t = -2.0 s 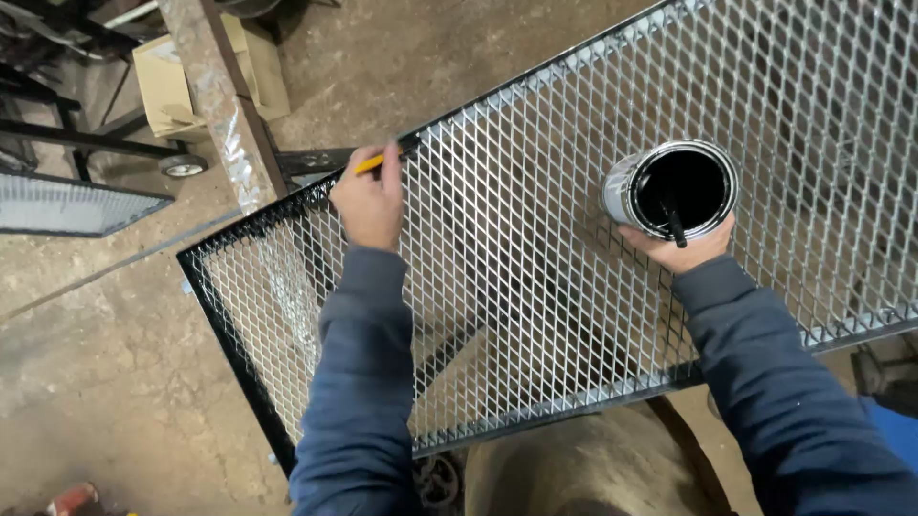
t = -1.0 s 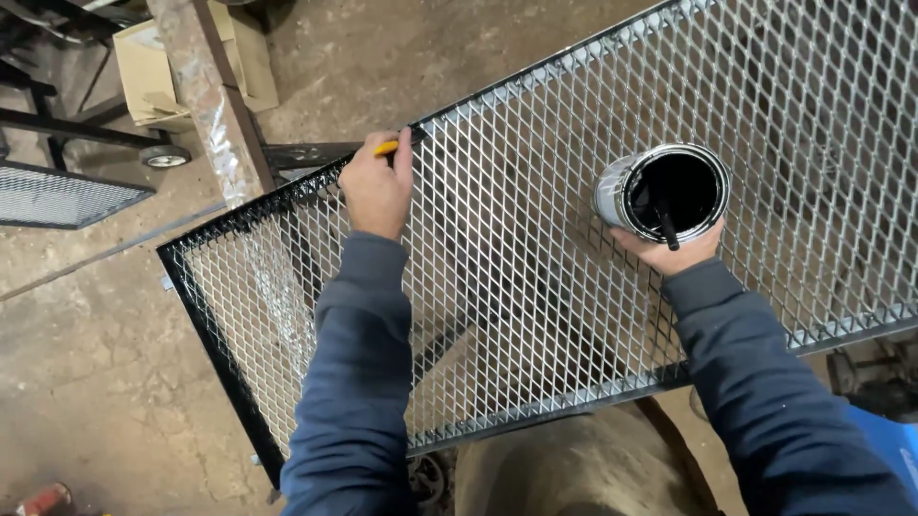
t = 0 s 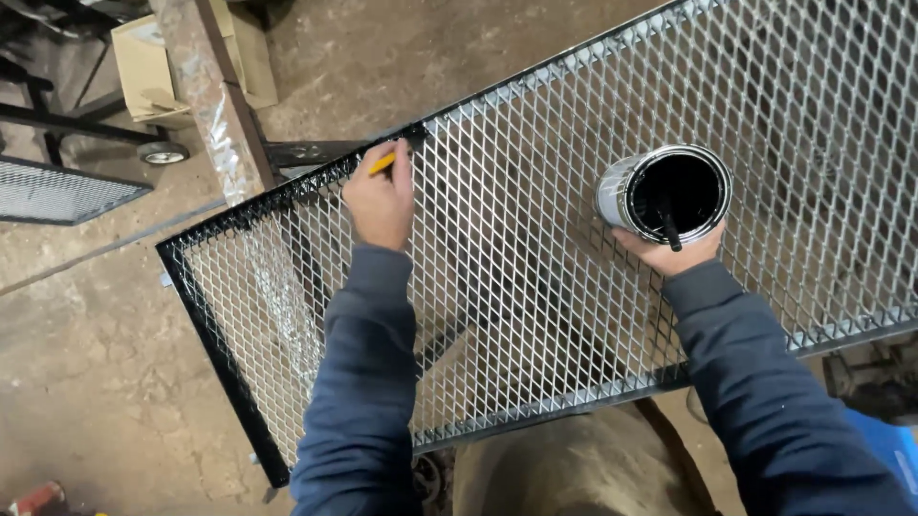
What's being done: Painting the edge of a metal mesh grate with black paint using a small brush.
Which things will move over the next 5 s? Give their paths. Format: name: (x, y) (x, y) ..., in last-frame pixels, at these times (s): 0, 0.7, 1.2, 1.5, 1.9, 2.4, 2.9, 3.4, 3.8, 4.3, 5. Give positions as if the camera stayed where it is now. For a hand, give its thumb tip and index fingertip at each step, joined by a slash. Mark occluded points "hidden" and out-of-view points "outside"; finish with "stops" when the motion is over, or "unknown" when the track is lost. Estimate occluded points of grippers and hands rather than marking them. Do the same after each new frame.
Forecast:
small paintbrush with yellow handle: (392, 156) (384, 162) (370, 163) (366, 166) (380, 167) (403, 173) (403, 160) (358, 177) (373, 164) (363, 164) (374, 149)
left hand: (401, 145)/(396, 145) (383, 154)/(384, 159) (372, 155)/(370, 154) (371, 159)/(367, 155) (385, 157)/(379, 153) (409, 170)/(399, 158) (410, 154)/(399, 153) (366, 162)/(361, 160) (376, 154)/(375, 157) (364, 155)/(362, 160) (385, 143)/(373, 148)

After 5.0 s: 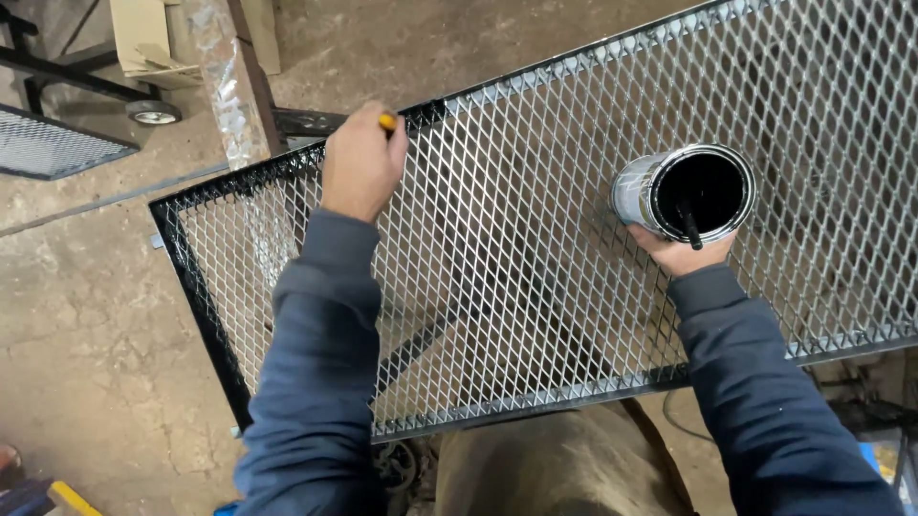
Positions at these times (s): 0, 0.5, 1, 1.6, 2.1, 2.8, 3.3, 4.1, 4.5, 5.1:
small paintbrush with yellow handle: (389, 125) (443, 151) (407, 166) (360, 161) (414, 139) (391, 164) (416, 168) (359, 169) (370, 134) (405, 115)
left hand: (400, 120)/(387, 124) (437, 162)/(435, 152) (404, 185)/(408, 164) (364, 161)/(362, 148) (421, 139)/(424, 132) (394, 166)/(388, 153) (424, 172)/(412, 154) (367, 173)/(360, 157) (381, 131)/(362, 136) (393, 116)/(383, 114)

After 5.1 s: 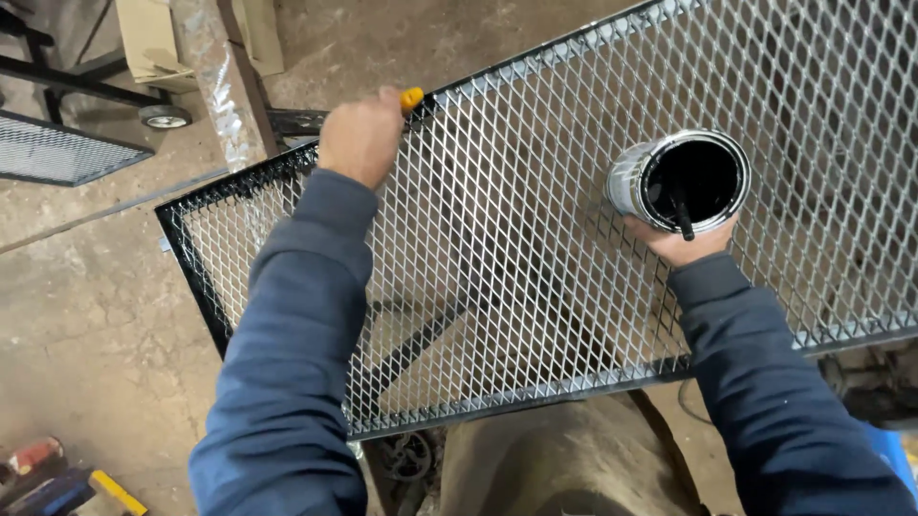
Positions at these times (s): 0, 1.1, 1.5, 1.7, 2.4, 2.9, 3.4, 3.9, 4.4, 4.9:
small paintbrush with yellow handle: (400, 105) (417, 165) (521, 214) (603, 214) (647, 172) (646, 168) (580, 184) (469, 194) (401, 138) (418, 126)
open can of black paint with stir stick: (683, 181) (679, 184) (658, 183) (654, 185) (648, 183) (655, 181) (674, 180) (686, 181) (669, 190) (669, 190)
left hand: (388, 106)/(377, 105) (415, 184)/(409, 159) (522, 220)/(518, 198) (602, 222)/(593, 197) (652, 187)/(651, 160) (652, 181)/(650, 156) (571, 177)/(568, 179) (422, 197)/(451, 194) (404, 135)/(404, 134) (432, 111)/(426, 112)
right hand: (626, 223)/(682, 160) (623, 221)/(675, 163) (609, 218)/(656, 158) (601, 219)/(660, 152) (603, 215)/(674, 149) (610, 211)/(679, 149) (617, 218)/(663, 161) (626, 221)/(672, 163) (728, 244)/(818, 165) (832, 176)/outside

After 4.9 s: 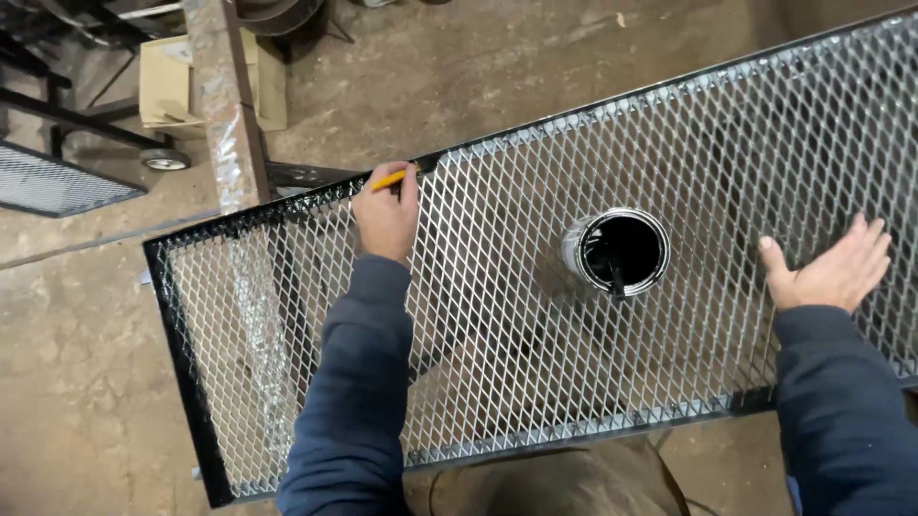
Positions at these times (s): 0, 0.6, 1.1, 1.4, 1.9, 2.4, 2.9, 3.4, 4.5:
small paintbrush with yellow handle: (400, 175) (400, 171) (406, 174) (414, 155) (436, 153) (615, 248) (615, 233) (610, 234) (442, 153)
left hand: (413, 163)/(409, 163) (409, 163)/(400, 164) (413, 165)/(406, 158) (425, 149)/(419, 143) (446, 149)/(440, 148) (622, 254)/(619, 237) (623, 237)/(618, 225) (620, 235)/(615, 223) (450, 143)/(445, 140)
right hand: (770, 244)/(873, 219) (769, 238)/(856, 217) (770, 234)/(856, 214) (772, 234)/(862, 209) (766, 232)/(855, 205) (763, 234)/(853, 210) (762, 234)/(848, 212) (761, 234)/(849, 212) (776, 246)/(859, 223)

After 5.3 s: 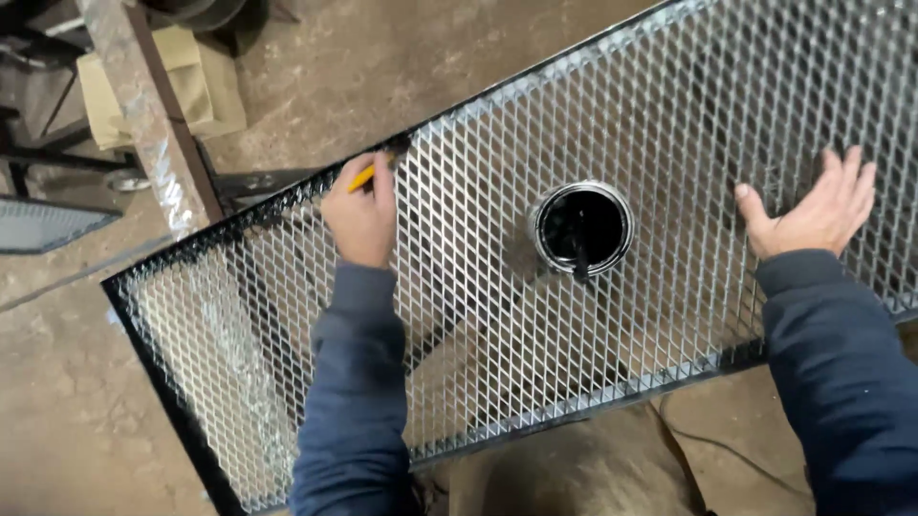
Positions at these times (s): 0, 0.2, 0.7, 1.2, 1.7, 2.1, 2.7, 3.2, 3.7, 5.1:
small paintbrush with yellow handle: (376, 166) (380, 161) (367, 154) (351, 162) (355, 160) (355, 183) (394, 172) (378, 152) (382, 152) (425, 187)
left hand: (382, 154)/(377, 152) (385, 144)/(379, 145) (371, 142)/(365, 148) (352, 156)/(346, 160) (363, 156)/(358, 156) (360, 179)/(350, 171) (401, 169)/(393, 158) (381, 142)/(377, 146) (385, 144)/(379, 144) (439, 209)/(430, 179)

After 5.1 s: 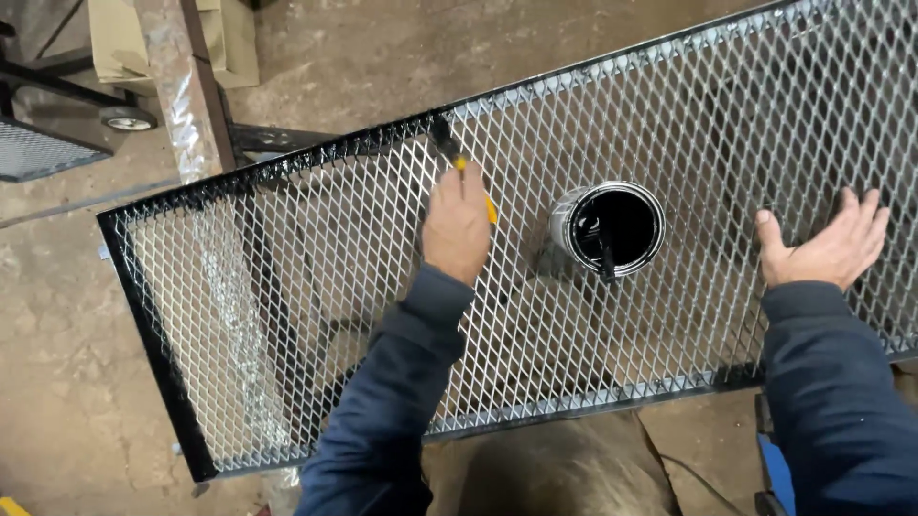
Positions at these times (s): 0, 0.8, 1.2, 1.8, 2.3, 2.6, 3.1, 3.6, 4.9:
small paintbrush with yellow handle: (463, 168) (435, 167) (425, 166) (390, 174) (442, 158) (395, 173) (406, 167) (411, 160) (452, 156)
left hand: (473, 192)/(470, 160) (444, 197)/(441, 160) (434, 200)/(426, 164) (398, 196)/(390, 172) (448, 170)/(437, 141) (405, 186)/(399, 159) (407, 186)/(400, 161) (435, 171)/(400, 144) (457, 169)/(448, 149)

